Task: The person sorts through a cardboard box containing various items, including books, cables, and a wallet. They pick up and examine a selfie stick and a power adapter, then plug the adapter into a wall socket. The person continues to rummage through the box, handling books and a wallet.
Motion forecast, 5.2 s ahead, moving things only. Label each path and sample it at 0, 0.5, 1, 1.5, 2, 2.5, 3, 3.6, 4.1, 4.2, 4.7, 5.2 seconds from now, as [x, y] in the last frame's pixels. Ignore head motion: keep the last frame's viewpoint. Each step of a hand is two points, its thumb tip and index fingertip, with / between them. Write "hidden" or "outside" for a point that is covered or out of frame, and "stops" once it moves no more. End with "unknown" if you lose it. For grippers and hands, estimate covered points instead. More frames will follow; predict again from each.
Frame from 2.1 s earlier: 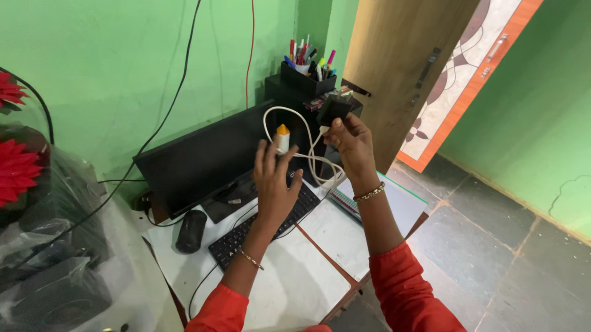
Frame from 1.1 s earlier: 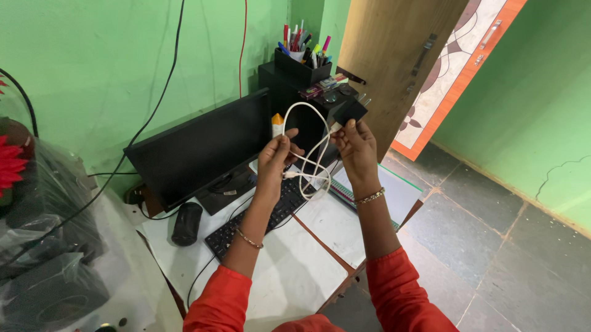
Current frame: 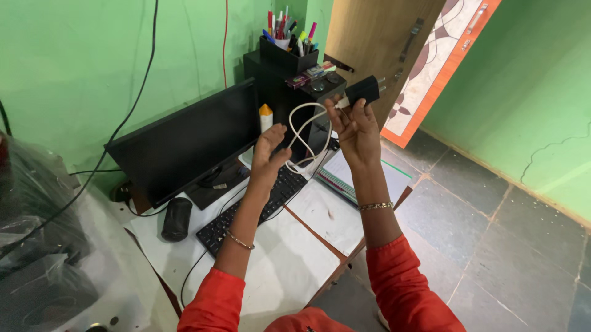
black power adapter with white cable: [362, 91] [351, 85] [350, 103] [325, 136] [323, 142] [309, 136] [289, 121] [284, 114] [282, 92] [280, 79] [287, 10] [371, 11]
left hand: [288, 152]/[280, 128] [292, 140]/[296, 136] [280, 136]/[290, 142] [290, 132]/[294, 124] [303, 132]/[302, 128] [314, 153]/[318, 148] [291, 138]/[289, 124] [287, 128]/[275, 105] [279, 114]/[266, 89] [272, 114]/[260, 86] [220, 124]/[224, 120] [210, 140]/[208, 137]
right hand: [363, 100]/[349, 96] [355, 95]/[340, 91] [341, 112]/[346, 98] [314, 143]/[321, 134] [313, 150]/[322, 134] [305, 151]/[311, 131] [316, 147]/[312, 123] [309, 129]/[306, 114] [291, 101]/[286, 96] [289, 88]/[283, 84] [301, 21]/[286, 24] [385, 14]/[378, 13]

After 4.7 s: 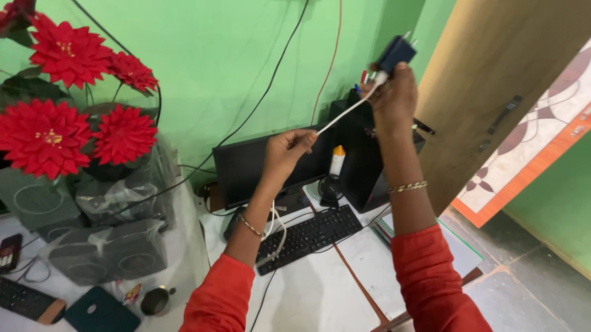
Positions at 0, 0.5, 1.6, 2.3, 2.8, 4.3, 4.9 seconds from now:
black power adapter with white cable: [395, 55] [472, 66] [357, 118] [371, 90] [326, 13] outside outside
left hand: [314, 136]/[316, 134] [300, 148]/[297, 146] [331, 140]/[329, 138] [292, 131]/[293, 119] [275, 54]/[277, 39] outside outside
right hand: [404, 66]/[388, 67] [482, 71]/[475, 70] [362, 120]/[362, 112] [376, 89]/[380, 85] [326, 17]/[337, 4] outside outside

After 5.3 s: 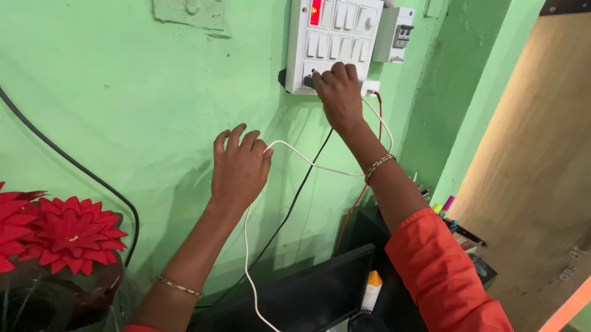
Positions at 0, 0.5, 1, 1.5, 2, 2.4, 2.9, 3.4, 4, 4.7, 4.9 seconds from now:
black power adapter with white cable: [313, 81] [307, 78] [302, 76] [293, 87] [288, 109] [315, 273] [300, 328] [301, 279] [292, 260] [323, 220] [323, 220]
left hand: [269, 150]/[260, 148] [266, 149]/[258, 148] [265, 150]/[257, 150] [268, 184]/[263, 192] [293, 214]/[294, 227] [272, 229]/[280, 224] [265, 272]/[270, 275] [279, 262]/[284, 263] [289, 268]/[281, 251] [316, 288]/[297, 253] outside/[327, 281]
right hand: [326, 87]/[317, 74] [323, 80]/[312, 74] [314, 76]/[308, 72] [314, 91]/[301, 73] [317, 258]/[323, 222] [386, 327]/[378, 310] [449, 318]/[449, 307] [356, 230]/[350, 224] [321, 245]/[323, 235] [346, 273]/[339, 259] [368, 308]/[359, 287]

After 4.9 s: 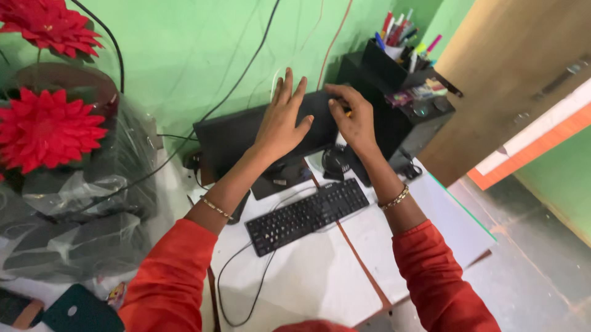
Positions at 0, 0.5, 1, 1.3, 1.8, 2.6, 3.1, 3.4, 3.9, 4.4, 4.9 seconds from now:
left hand: [311, 119]/[304, 77] [367, 162]/[371, 111] [448, 239]/[471, 197] [524, 329]/[564, 294] outside outside outside outside outside outside outside
right hand: [332, 103]/[328, 87] [398, 163]/[401, 145] [482, 261]/[492, 244] outside outside outside outside outside outside outside outside

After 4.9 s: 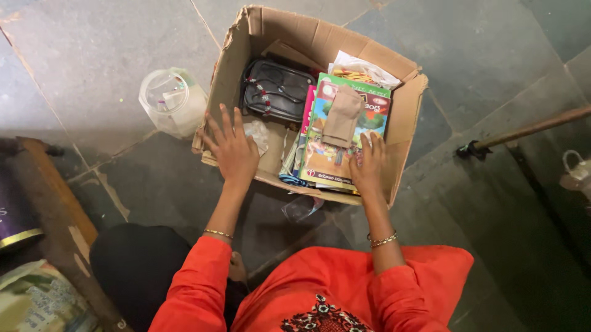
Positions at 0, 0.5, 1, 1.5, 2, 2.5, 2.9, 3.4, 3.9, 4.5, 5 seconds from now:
folded beige cloth: [342, 116] [342, 116] [347, 99] [321, 88] [269, 68] stops
picture book with tree cover: [344, 136] [344, 136] [344, 136] [344, 136] [344, 136] [344, 128] [358, 126] [364, 120] [386, 122] [380, 121] [363, 124]
folded white paper: hidden hidden hidden hidden hidden hidden hidden [331, 161] [338, 165] [313, 92] [285, 83]
left hand: [249, 139]/[234, 109] [262, 141]/[251, 107] [351, 131]/[351, 103] [320, 107]/[317, 94] [313, 115]/[299, 100] [314, 123]/[306, 119] [322, 106]/[324, 119] [315, 115]/[306, 99] [327, 166]/[334, 134] [298, 106]/[293, 104] [273, 96]/[272, 88]
right hand: [352, 157]/[362, 135] [353, 154]/[366, 135] [362, 151]/[386, 129] [358, 152]/[381, 130] [356, 151]/[378, 128] [350, 148]/[371, 129] [326, 147]/[355, 117] [362, 142]/[357, 122] [390, 143]/[387, 121] [378, 140]/[377, 120] [359, 147]/[358, 124]

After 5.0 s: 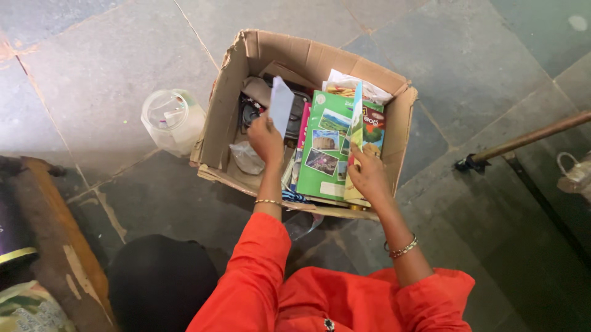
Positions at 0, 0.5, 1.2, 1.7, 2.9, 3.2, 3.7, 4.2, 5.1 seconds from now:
picture book with tree cover: [356, 143] [352, 138] [347, 135] [340, 135] [350, 128] [350, 128] [357, 126] [356, 127] [352, 127]
folded white paper: [280, 107] [286, 123] [290, 139] [274, 134] stops
green notebook with photos: [326, 148] [326, 148] [326, 148] [319, 141] [345, 131] [344, 129] [352, 129] [351, 130] [347, 130]
blue booklet with group photo: hidden hidden hidden hidden [321, 144] [329, 141] [343, 137] stops
pink ABC book: hidden hidden hidden hidden hidden [318, 144] [318, 144] [318, 144] [339, 138]
left hand: [269, 120]/[268, 112] [277, 136]/[272, 126] [283, 165]/[274, 147] [310, 136]/[303, 121] [302, 143]/[306, 139] [319, 144]/[325, 142] [296, 126]/[303, 117] [299, 132]/[295, 132] [301, 152]/[291, 131]
right hand: [355, 166]/[352, 143] [351, 166]/[349, 143] [344, 163]/[342, 141] [331, 165]/[333, 140] [343, 159]/[343, 132] [340, 157]/[341, 133] [345, 159]/[351, 129] [343, 161]/[350, 130] [337, 163]/[347, 128]

